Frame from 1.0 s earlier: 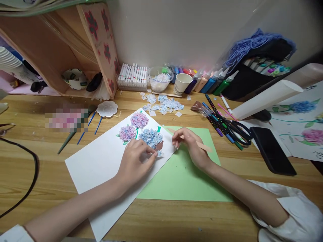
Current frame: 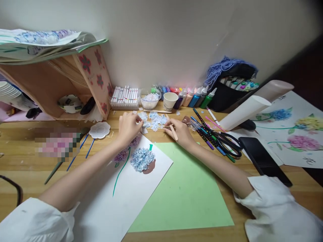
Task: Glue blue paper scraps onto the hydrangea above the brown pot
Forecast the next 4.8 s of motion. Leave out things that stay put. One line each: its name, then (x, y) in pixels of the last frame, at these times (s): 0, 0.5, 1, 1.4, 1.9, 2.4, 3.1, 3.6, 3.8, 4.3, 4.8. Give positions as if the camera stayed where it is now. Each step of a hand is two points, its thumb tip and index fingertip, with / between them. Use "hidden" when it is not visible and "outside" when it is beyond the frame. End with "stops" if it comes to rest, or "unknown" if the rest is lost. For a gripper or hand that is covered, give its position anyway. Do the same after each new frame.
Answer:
pointed wooden craft stick: (172, 129) (174, 138) (172, 161) (175, 172) (172, 166) (171, 151) (186, 155) (183, 161) (181, 155) (177, 158) (178, 159)
blue paper scrap: hidden (156, 138) (156, 162) (154, 163) hidden hidden hidden hidden hidden hidden hidden
blue paper scrap: hidden hidden hidden hidden hidden hidden (148, 132) (151, 162) (154, 158) (160, 165) (159, 164)
left hand: (142, 121)/(141, 123) (154, 135)/(153, 136) (151, 161)/(149, 166) (150, 162)/(149, 166) (149, 159)/(146, 163) (139, 144)/(137, 146) (146, 133)/(144, 135) (150, 161)/(148, 159) (151, 158)/(150, 158) (150, 172)/(156, 172) (155, 162)/(153, 165)
right hand: (165, 129)/(166, 128) (161, 136)/(165, 136) (163, 156)/(161, 160) (170, 165)/(166, 177) (163, 157)/(166, 171) (161, 140)/(167, 158) (180, 143)/(177, 162) (177, 151)/(174, 168) (174, 150)/(168, 157) (160, 162)/(168, 159) (166, 157)/(168, 159)

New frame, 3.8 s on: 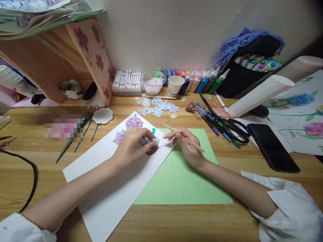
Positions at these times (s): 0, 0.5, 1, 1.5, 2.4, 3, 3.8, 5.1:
pointed wooden craft stick: (185, 138) (180, 141) (181, 142) (185, 148) (164, 133) (179, 129) (180, 127) (170, 166)
blue paper scrap: (156, 141) (163, 147) (161, 147) (161, 145) hidden hidden hidden hidden
blue paper scrap: hidden hidden hidden hidden hidden hidden (137, 103) (146, 153)
left hand: (154, 142)/(152, 142) (153, 154)/(159, 154) (157, 145)/(155, 148) (156, 142)/(154, 146) (162, 184)/(153, 189) (159, 179)/(150, 186) (138, 107)/(136, 109) (142, 156)/(146, 151)
right hand: (177, 133)/(171, 141) (163, 145)/(171, 143) (169, 140)/(171, 143) (179, 138)/(175, 155) (153, 125)/(162, 140) (170, 119)/(171, 134) (176, 118)/(173, 128) (163, 161)/(163, 172)

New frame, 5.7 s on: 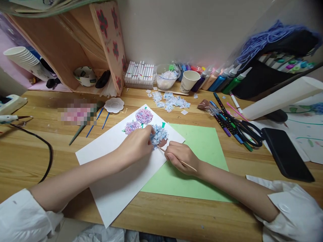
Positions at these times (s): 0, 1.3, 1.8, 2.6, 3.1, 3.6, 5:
pointed wooden craft stick: (178, 159) (178, 154) (171, 128) (206, 147) (195, 127) (181, 125) (174, 131)
white sheet with hydrangea collage: (127, 159) (127, 159) (127, 159) (140, 158) (177, 171) (175, 166) (175, 166)
blue paper scrap: hidden hidden hidden hidden (143, 109) (143, 109) (143, 120)
left hand: (150, 144)/(154, 137) (149, 143)/(153, 138) (136, 148)/(132, 146) (118, 154)/(108, 157) (173, 207)/(170, 216) (136, 110)/(135, 114) (144, 121)/(139, 120)
right hand: (169, 154)/(171, 163) (166, 146)/(168, 157) (162, 120)/(167, 136) (200, 138)/(193, 139) (185, 123)/(187, 124) (173, 123)/(171, 124) (164, 131)/(156, 132)

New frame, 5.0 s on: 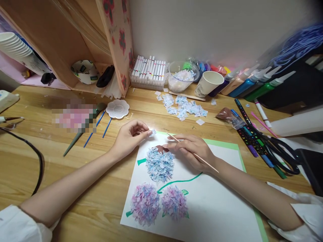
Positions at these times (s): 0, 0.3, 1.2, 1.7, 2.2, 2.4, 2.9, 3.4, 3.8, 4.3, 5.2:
pointed wooden craft stick: (192, 152) (187, 159) (201, 146) (198, 146) (192, 150) (192, 149) (194, 150) (190, 153) (187, 151) (185, 155) (206, 138)
blue paper scrap: (153, 132) (153, 133) (159, 148) (158, 150) (169, 153) (169, 151) (166, 155) (160, 152) hidden hidden hidden
left hand: (153, 133)/(147, 131) (153, 133)/(148, 132) (160, 147)/(160, 141) (160, 147)/(156, 149) (168, 152)/(167, 154) (170, 152)/(168, 149) (165, 156)/(163, 146) (159, 152)/(157, 145) (156, 149)/(157, 144) (155, 147)/(156, 145) (170, 109)/(167, 112)
right hand: (179, 150)/(168, 149) (176, 153)/(166, 152) (195, 146)/(180, 144) (192, 148)/(178, 145) (171, 154)/(179, 149) (171, 154)/(179, 148) (184, 148)/(178, 149) (184, 144)/(174, 160) (173, 145)/(173, 162) (166, 148)/(178, 165) (205, 123)/(194, 145)

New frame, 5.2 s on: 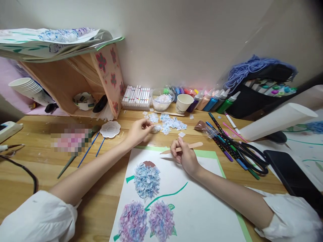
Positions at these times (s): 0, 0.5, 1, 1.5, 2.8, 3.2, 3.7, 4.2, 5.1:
pointed wooden craft stick: (182, 149) (176, 152) (167, 150) (163, 155) (181, 150) (181, 151) (176, 157) (170, 163) (183, 148)
blue paper scrap: (156, 128) (145, 160) (148, 166) (148, 165) hidden hidden hidden hidden hidden
blue paper scrap: hidden hidden hidden hidden (152, 131) (152, 135) (152, 167) hidden hidden
left hand: (154, 127)/(152, 129) (146, 159)/(144, 160) (147, 163)/(147, 167) (147, 164)/(146, 166) (151, 131)/(149, 132) (153, 134)/(150, 136) (153, 164)/(150, 165) (152, 164)/(148, 165) (156, 133)/(153, 136)
right hand: (179, 136)/(175, 156) (172, 139)/(170, 160) (163, 135)/(162, 159) (154, 147)/(156, 166) (175, 139)/(173, 158) (177, 139)/(174, 159) (169, 149)/(167, 167) (158, 160)/(163, 173) (176, 138)/(176, 156)

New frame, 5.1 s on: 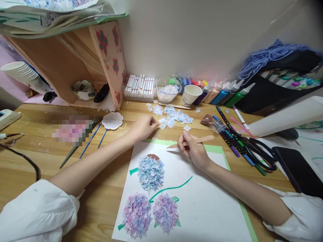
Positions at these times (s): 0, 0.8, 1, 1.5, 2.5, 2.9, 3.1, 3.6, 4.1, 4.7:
pointed wooden craft stick: (191, 142) (193, 145) (193, 145) (190, 147) (181, 158) (184, 162) (196, 147) (193, 144) (194, 143) (190, 148)
blue paper scrap: (163, 126) (163, 126) (165, 128) (159, 155) (157, 159) hidden hidden hidden hidden hidden
blue paper scrap: hidden hidden hidden hidden hidden hidden hidden hidden (167, 121) (163, 153)
left hand: (160, 125)/(157, 128) (161, 133)/(158, 136) (163, 128)/(160, 130) (158, 152)/(154, 153) (156, 157)/(153, 158) (155, 157)/(154, 158) (157, 149)/(155, 152) (166, 121)/(163, 120) (167, 121)/(165, 122) (163, 151)/(161, 152)
right hand: (184, 131)/(182, 149) (186, 134)/(183, 153) (187, 134)/(183, 153) (186, 136)/(182, 156) (169, 153)/(177, 167) (171, 159)/(178, 171) (187, 138)/(186, 157) (187, 132)/(186, 152) (189, 131)/(186, 151) (182, 140)/(180, 156)

